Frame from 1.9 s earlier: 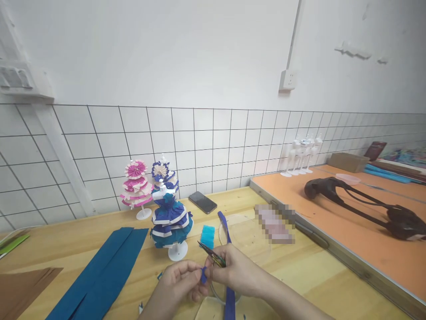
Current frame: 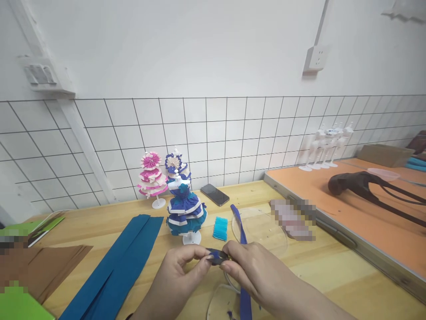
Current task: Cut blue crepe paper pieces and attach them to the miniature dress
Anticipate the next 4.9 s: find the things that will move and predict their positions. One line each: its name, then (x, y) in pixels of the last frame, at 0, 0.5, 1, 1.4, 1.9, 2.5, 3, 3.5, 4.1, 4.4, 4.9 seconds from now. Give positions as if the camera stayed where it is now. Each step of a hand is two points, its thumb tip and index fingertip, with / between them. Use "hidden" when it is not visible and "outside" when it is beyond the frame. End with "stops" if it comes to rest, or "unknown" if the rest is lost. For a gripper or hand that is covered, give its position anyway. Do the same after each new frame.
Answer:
yellow and black thread snips: (222, 256) (222, 254) (222, 255) (222, 253) (232, 237) (231, 241) (232, 241) (233, 232) (230, 245) (230, 237) (231, 244)
left hand: (212, 259)/(219, 265) (213, 257)/(223, 253) (212, 257)/(222, 254) (213, 257)/(223, 258) (213, 250)/(217, 256) (216, 254)/(220, 263) (213, 246)/(221, 261) (219, 257)/(221, 267) (217, 255)/(224, 271) (219, 256)/(221, 266) (219, 256)/(222, 263)
right hand: (222, 262)/(233, 271) (223, 259)/(232, 268) (223, 259)/(233, 268) (224, 259)/(233, 265) (235, 227)/(230, 251) (221, 249)/(221, 256) (220, 250)/(226, 259) (223, 235)/(221, 247) (218, 254)/(225, 267) (222, 241)/(227, 257) (219, 255)/(223, 262)

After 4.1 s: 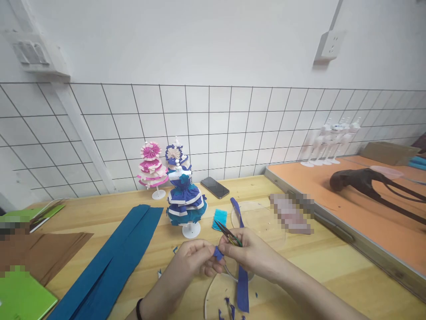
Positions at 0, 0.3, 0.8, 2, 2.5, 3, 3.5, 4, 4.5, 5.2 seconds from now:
small blue crepe paper flower piece: (218, 254) (216, 246) (217, 247) (216, 247) (217, 248) (216, 246) stops
yellow and black thread snips: (230, 236) (230, 228) (231, 235) (222, 246) (222, 245) stops
left hand: (217, 245)/(223, 261) (218, 246)/(220, 256) (219, 246)/(221, 253) (215, 247)/(221, 255) (216, 248)/(222, 257) (216, 247)/(221, 255) (216, 246)/(221, 254) (216, 246)/(221, 255) (216, 246)/(223, 247) (214, 244)/(220, 247)
right hand: (218, 245)/(225, 257) (222, 232)/(226, 247) (219, 245)/(222, 252) (228, 244)/(229, 261) (226, 246)/(235, 262) (226, 248)/(230, 255) (225, 249)/(230, 253) stops

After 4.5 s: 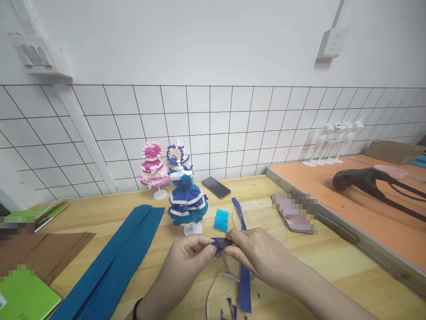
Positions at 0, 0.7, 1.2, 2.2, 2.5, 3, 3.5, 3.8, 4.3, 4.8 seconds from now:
left hand: (218, 246)/(225, 247) (216, 245)/(222, 248) (218, 250)/(225, 247) (218, 247)/(223, 252) (219, 247)/(223, 250) (220, 244)/(221, 255) (220, 243)/(220, 250) (220, 244)/(221, 252) (220, 245)/(220, 252) (217, 244)/(219, 258)
right hand: (226, 248)/(232, 249) (226, 247)/(232, 251) (226, 250)/(231, 253) (225, 247)/(231, 251) (225, 247)/(228, 250) (228, 231)/(233, 259) (229, 230)/(232, 256) (228, 232)/(228, 257) (230, 230)/(226, 263) (228, 232)/(230, 261)

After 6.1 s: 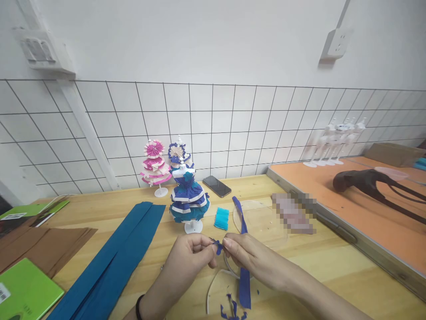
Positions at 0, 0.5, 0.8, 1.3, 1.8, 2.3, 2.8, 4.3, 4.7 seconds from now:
small blue crepe paper flower piece: (219, 248) (219, 248) (219, 248) (221, 245) (219, 243) (223, 250) (221, 243) (212, 235) (211, 233)
yellow and black thread snips: (224, 246) (223, 246) (223, 246) (222, 240) (231, 229) (237, 227) (234, 227) (231, 226) (220, 235)
left hand: (218, 245)/(218, 260) (217, 247)/(217, 260) (218, 246)/(217, 260) (221, 243)/(222, 256) (218, 240)/(219, 256) (224, 247)/(225, 260) (218, 240)/(221, 254) (216, 239)/(211, 250) (214, 236)/(211, 247)
right hand: (226, 239)/(236, 260) (226, 241)/(235, 261) (226, 240)/(236, 262) (227, 231)/(230, 263) (235, 217)/(229, 241) (224, 230)/(226, 241) (222, 233)/(226, 242) (227, 226)/(225, 228) (227, 243)/(220, 229)

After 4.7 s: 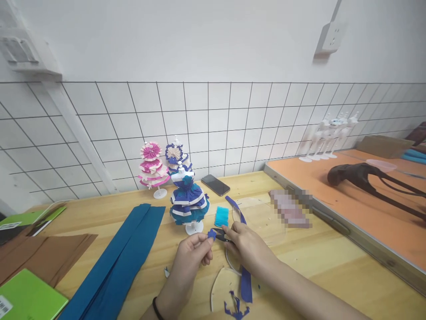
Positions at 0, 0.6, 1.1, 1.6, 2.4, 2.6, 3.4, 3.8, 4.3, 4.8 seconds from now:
small blue crepe paper flower piece: (212, 235) (217, 240) (219, 242) (221, 248) (221, 245) (222, 248) (220, 247) (220, 246) (219, 246) (216, 243)
narrow dark blue crepe paper strip: (246, 276) (246, 276) (246, 276) (246, 276) (246, 276) (246, 276) (246, 276) (246, 276) (246, 276) (245, 245)
left hand: (215, 238)/(212, 248) (218, 242)/(216, 253) (223, 246)/(222, 256) (222, 245)/(220, 255) (219, 241)/(219, 255) (221, 244)/(222, 256) (222, 247)/(222, 256) (221, 246)/(222, 254) (221, 245)/(219, 254) (218, 240)/(216, 250)
right hand: (228, 242)/(221, 228) (223, 244)/(214, 241) (221, 239)/(218, 223) (220, 244)/(218, 226) (222, 242)/(219, 229) (220, 245)/(218, 232) (220, 245)/(218, 232) (220, 245)/(217, 231) (220, 245)/(217, 232) (251, 223)/(251, 220)

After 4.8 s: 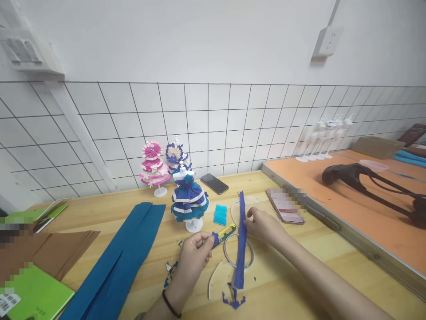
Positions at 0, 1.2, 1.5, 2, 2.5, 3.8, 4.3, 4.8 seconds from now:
small blue crepe paper flower piece: (215, 239) (130, 216) (136, 294) (89, 299) (90, 301) hidden (166, 273) (209, 256)
yellow and black thread snips: (226, 233) (226, 233) (226, 233) (226, 233) (226, 233) (87, 319) (107, 312) (107, 312)
narrow dark blue crepe paper strip: (242, 240) (143, 299) (149, 294) (113, 312) (110, 303) (124, 287) stops
left hand: (216, 236)/(215, 245) (133, 217)/(133, 218) (139, 293)/(136, 305) (92, 295)/(95, 304) (82, 303)/(93, 299) unknown
right hand: (249, 221)/(248, 218) (156, 299)/(143, 301) (163, 285)/(151, 296) (127, 294)/(114, 299) (125, 318)/(108, 314) outside (187, 261)/(184, 283) (210, 255)/(211, 262)

